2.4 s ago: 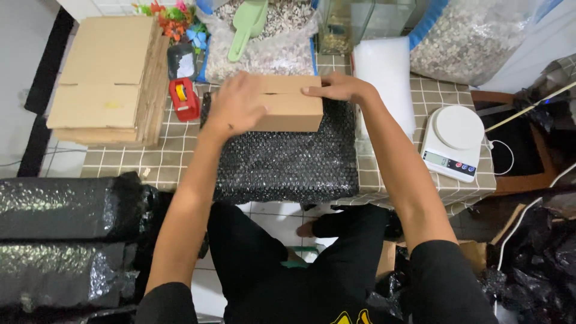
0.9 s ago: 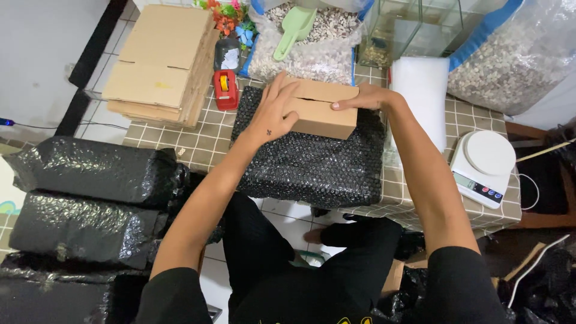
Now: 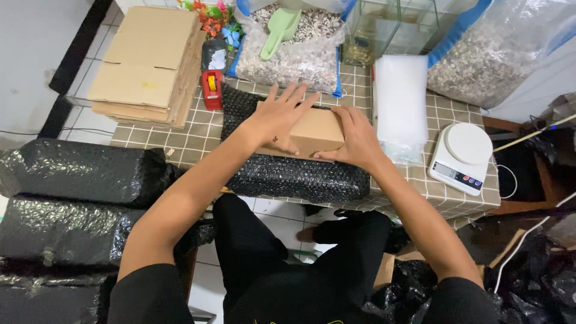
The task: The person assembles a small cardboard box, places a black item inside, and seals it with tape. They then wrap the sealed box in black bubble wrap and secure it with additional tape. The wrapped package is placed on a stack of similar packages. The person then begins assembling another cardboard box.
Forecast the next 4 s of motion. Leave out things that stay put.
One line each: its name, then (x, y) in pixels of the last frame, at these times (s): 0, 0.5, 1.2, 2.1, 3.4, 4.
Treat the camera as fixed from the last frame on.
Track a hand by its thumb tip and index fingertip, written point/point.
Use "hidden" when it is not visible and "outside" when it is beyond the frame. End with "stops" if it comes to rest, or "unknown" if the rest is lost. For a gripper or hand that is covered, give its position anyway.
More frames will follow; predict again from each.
small brown cardboard box: (301, 131) (304, 128) (300, 104) (301, 135) (296, 148) (304, 149)
black bubble wrap sheet: (295, 157) (295, 158) (292, 147) (296, 145) stops
left hand: (296, 153)/(317, 94) (300, 149)/(314, 102) (294, 124)/(310, 80) (305, 139)/(313, 118) (271, 156)/(259, 150) (292, 146)/(290, 138)
right hand: (318, 156)/(332, 108) (321, 172)/(332, 162) (313, 182)/(315, 156) (333, 173)/(333, 167) (330, 150)/(327, 141) (334, 150)/(326, 138)

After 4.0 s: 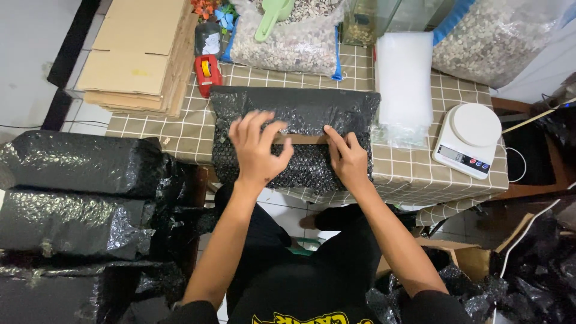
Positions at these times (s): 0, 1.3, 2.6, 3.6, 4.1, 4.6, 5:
small brown cardboard box: (301, 139) (303, 139) (279, 140) stops
black bubble wrap sheet: (295, 131) (286, 134) (286, 138) (291, 125) (291, 124) (292, 123) (295, 120)
left hand: (288, 135)/(285, 127) (294, 137)/(296, 129) (280, 183)/(284, 189) (284, 149)/(295, 158) (273, 194)/(252, 177) (228, 159)/(233, 162) (236, 158)/(228, 131)
right hand: (331, 139)/(323, 126) (297, 132)/(291, 89) (294, 144)/(293, 117) (297, 186)/(306, 144) (312, 156)/(312, 150) (311, 159)/(310, 154) (309, 154)/(309, 149)

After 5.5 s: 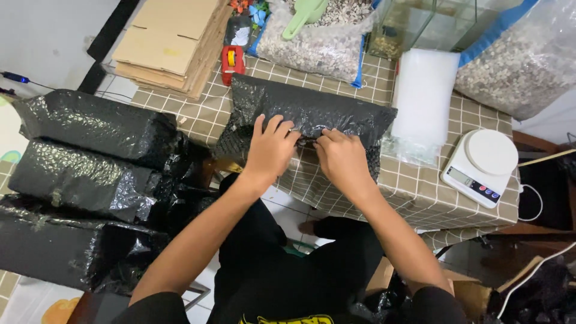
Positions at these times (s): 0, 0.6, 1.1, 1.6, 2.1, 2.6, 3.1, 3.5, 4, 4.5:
black bubble wrap sheet: (308, 119) (306, 114) (304, 116) (303, 116) (300, 116) stops
left hand: (294, 145)/(296, 133) (295, 131)/(291, 130) (295, 118)/(292, 124) (293, 117)/(289, 123) (291, 115)/(284, 125) (293, 120)/(286, 126) (291, 116)/(285, 124) (299, 114)/(284, 110) (297, 106)/(300, 87) (298, 105)/(303, 89)
right hand: (318, 146)/(318, 143) (323, 135)/(326, 137) (333, 152)/(334, 135) (352, 132)/(354, 138) (351, 129)/(358, 132) (309, 128)/(314, 106) (320, 116)/(339, 129) (321, 114)/(339, 129) (320, 112)/(327, 95) (305, 106)/(313, 92)

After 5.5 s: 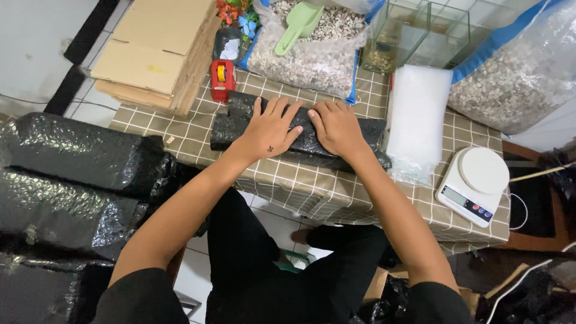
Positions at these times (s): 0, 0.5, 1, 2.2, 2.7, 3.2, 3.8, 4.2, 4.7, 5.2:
strip of clear tape: hidden hidden hidden (224, 92) (212, 91) (297, 131) (298, 130) (314, 138) (319, 132) (320, 130)
left hand: (300, 126)/(300, 102) (297, 115)/(300, 101) (199, 76)/(201, 71) (220, 91)/(223, 93) (212, 91)/(218, 92) (294, 132)/(300, 131) (292, 127)/(298, 126) (309, 141)/(314, 139) (312, 139)/(313, 133) (310, 136)/(312, 136)
right hand: (310, 113)/(314, 111) (298, 133)/(315, 109) (295, 134)/(314, 110) (297, 134)/(317, 112) (301, 135)/(319, 112) (305, 123)/(319, 112) (322, 141)/(318, 110) (319, 138)/(317, 111) stops

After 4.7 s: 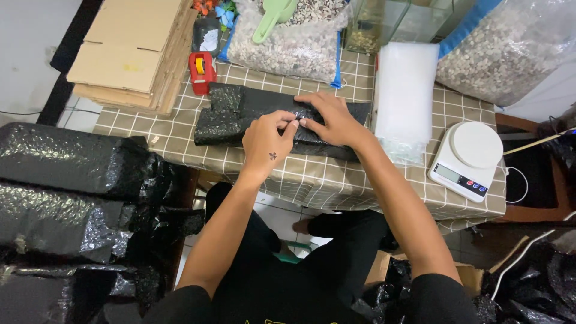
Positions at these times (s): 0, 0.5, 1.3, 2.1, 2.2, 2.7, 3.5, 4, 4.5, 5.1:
black bubble wrap sheet: (284, 121) (285, 120) (285, 121) (284, 121) (284, 121) (281, 123) (282, 128) (277, 129) (285, 130) (289, 125)
left hand: (292, 126)/(293, 120) (290, 123)/(292, 123) (296, 126)/(297, 125) (295, 124)/(289, 109) (294, 122)/(283, 96) (263, 100)/(262, 91) (204, 140)/(197, 126) (262, 175)/(247, 147) (280, 176)/(269, 122) (297, 174)/(288, 127)
right hand: (302, 122)/(296, 100) (302, 121)/(295, 100) (303, 121)/(295, 99) (302, 120)/(297, 100) (302, 120)/(297, 101) (302, 119)/(295, 100) (313, 154)/(286, 98) (325, 122)/(270, 103) (294, 182)/(293, 175) (298, 197)/(295, 193)

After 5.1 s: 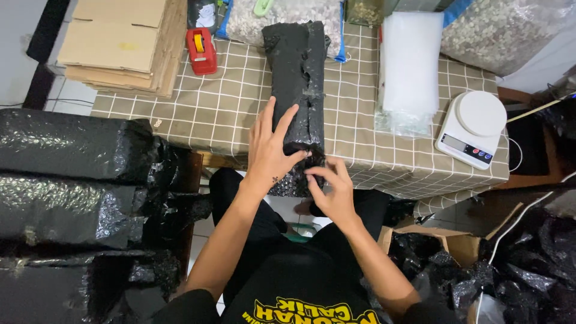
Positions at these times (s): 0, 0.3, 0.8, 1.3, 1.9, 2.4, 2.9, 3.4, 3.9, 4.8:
black bubble wrap sheet: (298, 103) (295, 101) (294, 100) (295, 100) (296, 95) (298, 94) (298, 93) (297, 93) (297, 89) (297, 82)
left hand: (306, 153)/(296, 105) (302, 154)/(294, 107) (299, 152)/(293, 108) (272, 162)/(253, 117) (276, 185)/(293, 158) (285, 172)/(292, 163) (273, 156)/(289, 162) (277, 151)/(291, 155) (291, 146)/(298, 146) (290, 114)/(286, 99)
right hand: (309, 175)/(306, 172) (311, 183)/(322, 168) (298, 163)/(298, 165) (285, 147)/(302, 149) (289, 145)/(300, 137) (289, 145)/(301, 137) (290, 144)/(301, 135) (284, 144)/(299, 137) (304, 153)/(294, 138) (296, 143)/(292, 138)

